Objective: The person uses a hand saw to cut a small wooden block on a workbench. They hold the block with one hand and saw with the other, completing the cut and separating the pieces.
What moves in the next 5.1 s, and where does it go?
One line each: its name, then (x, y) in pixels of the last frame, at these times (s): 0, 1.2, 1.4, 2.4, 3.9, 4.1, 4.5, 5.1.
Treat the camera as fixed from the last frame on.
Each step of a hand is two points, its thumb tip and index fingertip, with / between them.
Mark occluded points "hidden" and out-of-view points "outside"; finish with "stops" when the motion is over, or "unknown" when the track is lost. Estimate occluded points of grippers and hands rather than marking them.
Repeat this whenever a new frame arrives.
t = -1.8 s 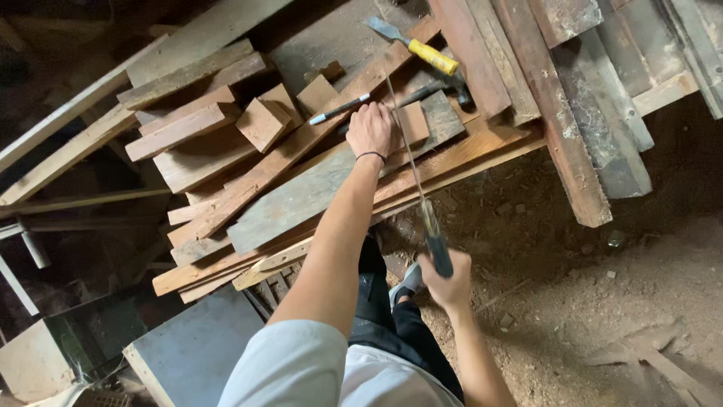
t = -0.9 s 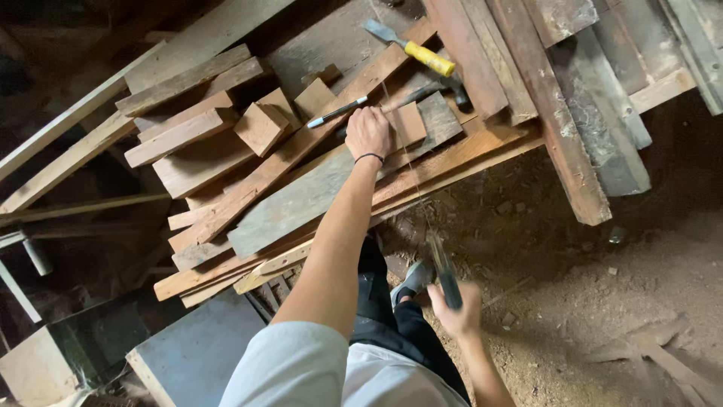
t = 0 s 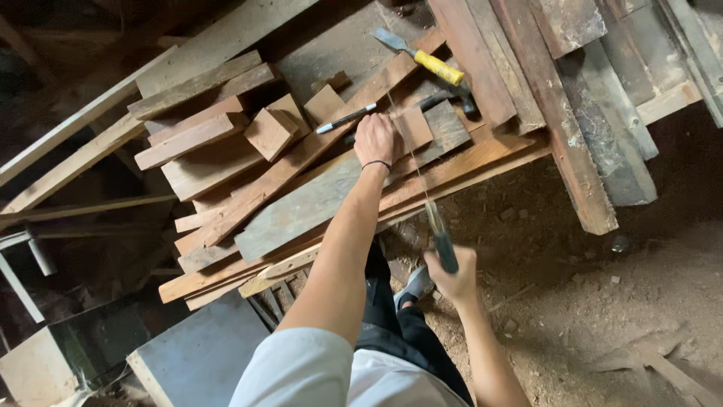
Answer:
hand saw with dark handle: (420, 181) (412, 162) (417, 175) (420, 190) (456, 220) (459, 211) (473, 208) (482, 216)
small reddish wooden block: (409, 131) (402, 128) (405, 130) (401, 131) (402, 121) (394, 114) (392, 120) (397, 121)
left hand: (382, 112)/(381, 124) (375, 110)/(374, 123) (377, 111)/(372, 124) (377, 109)/(375, 124) (380, 113)/(379, 118) (374, 122)/(373, 122) (370, 129)/(370, 126) (390, 129)/(370, 114)
right hand: (430, 258)/(439, 275) (432, 261)/(440, 272) (434, 268)/(441, 282) (428, 263)/(437, 280) (484, 308)/(495, 324) (495, 302)/(505, 317) (511, 302)/(519, 316) (524, 301)/(538, 317)

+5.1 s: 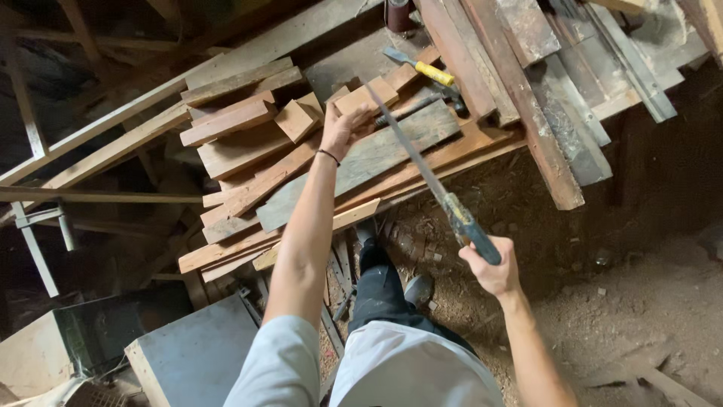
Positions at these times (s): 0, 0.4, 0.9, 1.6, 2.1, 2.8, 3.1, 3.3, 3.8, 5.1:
hand saw with dark handle: (432, 177) (453, 131) (428, 143) (380, 141) (350, 146) (374, 149) (376, 148) (379, 147) (378, 153) (377, 180)
small reddish wooden block: (367, 102) (371, 118) (383, 137) (388, 147) (388, 147) (388, 147) (388, 148) (389, 149) (387, 148) (383, 143)
left hand: (362, 108)/(347, 98) (361, 130)/(354, 120) (384, 146)/(365, 145) (388, 228)/(379, 206) (340, 216)/(339, 207) (368, 218)/(369, 220) (371, 217)/(371, 219) (371, 220)/(371, 218) (377, 222)/(372, 235) (371, 262)/(376, 268)
right hand: (466, 252)/(477, 264) (480, 229)/(488, 242) (445, 223)/(453, 235) (384, 208)/(379, 210) (374, 222)/(371, 206) (393, 168)/(404, 130) (392, 166)/(404, 129) (391, 166)/(403, 129) (392, 164)/(401, 125) (390, 164)/(399, 125)

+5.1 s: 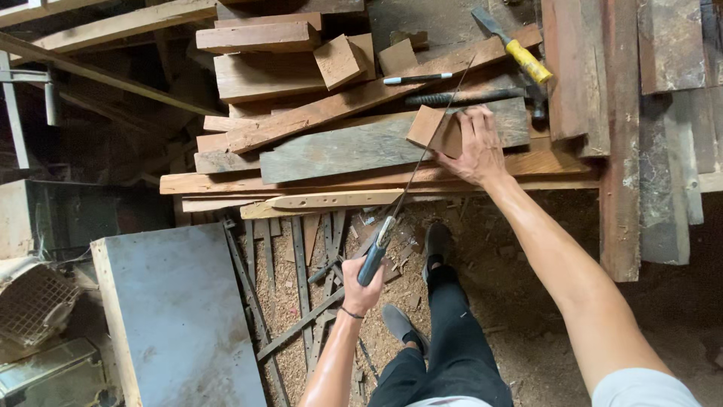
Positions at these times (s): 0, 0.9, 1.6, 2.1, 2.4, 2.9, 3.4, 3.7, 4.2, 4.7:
hand saw with dark handle: (416, 172) (424, 160) (424, 158) (412, 181) (411, 184) (416, 177) (418, 169) (421, 164) (412, 178) (380, 167)
left hand: (380, 261)/(384, 269) (393, 237)/(393, 244) (402, 227)/(402, 237) (388, 269)/(391, 272) (385, 270)/(386, 275) (383, 260)/(380, 271) (381, 254)/(380, 265) (383, 251)/(381, 260) (374, 272)/(372, 278) (347, 258)/(349, 262)

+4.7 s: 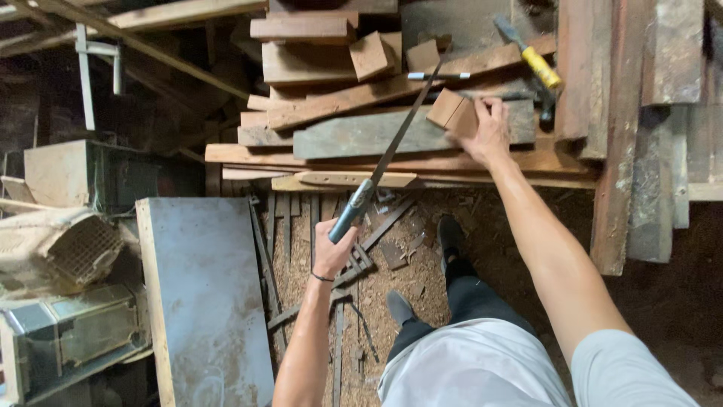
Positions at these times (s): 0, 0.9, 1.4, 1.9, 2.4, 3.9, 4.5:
hand saw with dark handle: (392, 147) outside (581, 3) (538, 67) (496, 117) (480, 179) (482, 189)
small reddish wooden block: (454, 113) (456, 102) (465, 99) (489, 120) (485, 117) (478, 129) (479, 125)
left hand: (356, 227)/(357, 231) (504, 104)/(509, 103) (492, 125)/(459, 97) (470, 150)/(489, 111) (466, 108)/(464, 97) (461, 97)/(454, 110) (461, 93)/(455, 108)
right hand: (445, 138)/(477, 96) (532, 96)/(519, 90) (560, 117)/(554, 121) (532, 168)/(537, 179) (489, 200)/(492, 209) (475, 257)/(470, 269) (477, 263)/(473, 274)

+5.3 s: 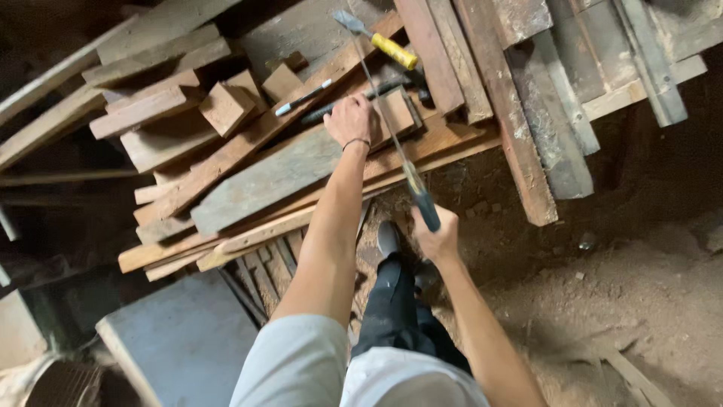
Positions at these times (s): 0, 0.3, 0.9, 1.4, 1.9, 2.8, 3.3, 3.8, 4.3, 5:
hand saw with dark handle: (395, 138) (403, 165) (397, 145) (396, 142) (413, 157) (401, 169) (404, 176) (408, 175) (408, 170) (391, 135)
small reddish wooden block: (387, 119) (386, 116) (385, 116) (383, 115) (380, 105) (382, 118) stops
right hand: (418, 214)/(422, 229) (429, 251)/(429, 263) (428, 226)/(432, 239) (427, 217)/(430, 228) (443, 237)/(445, 248) (422, 238)/(426, 249) (426, 248)/(429, 259) (432, 250)/(433, 261) (434, 246)/(433, 258) (423, 213)/(426, 227)

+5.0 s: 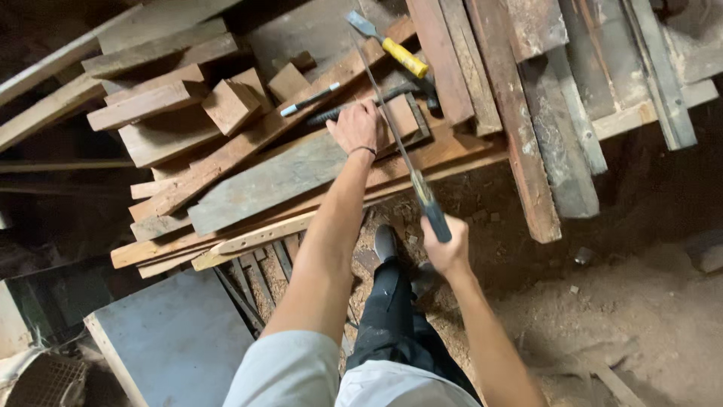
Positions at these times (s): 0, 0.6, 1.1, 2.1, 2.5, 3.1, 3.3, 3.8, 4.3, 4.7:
hand saw with dark handle: (400, 144) (401, 148) (397, 135) (405, 151) (399, 139) (403, 153) (417, 186) (415, 179) (416, 185) (405, 159)
right hand: (428, 224)/(431, 238) (423, 226)/(427, 240) (420, 211)/(424, 226) (428, 229)/(430, 242) (422, 217)/(424, 231) (424, 224)/(427, 238) (440, 268)/(439, 278) (440, 261)/(442, 277) (440, 261)/(443, 277) (427, 229)/(431, 241)

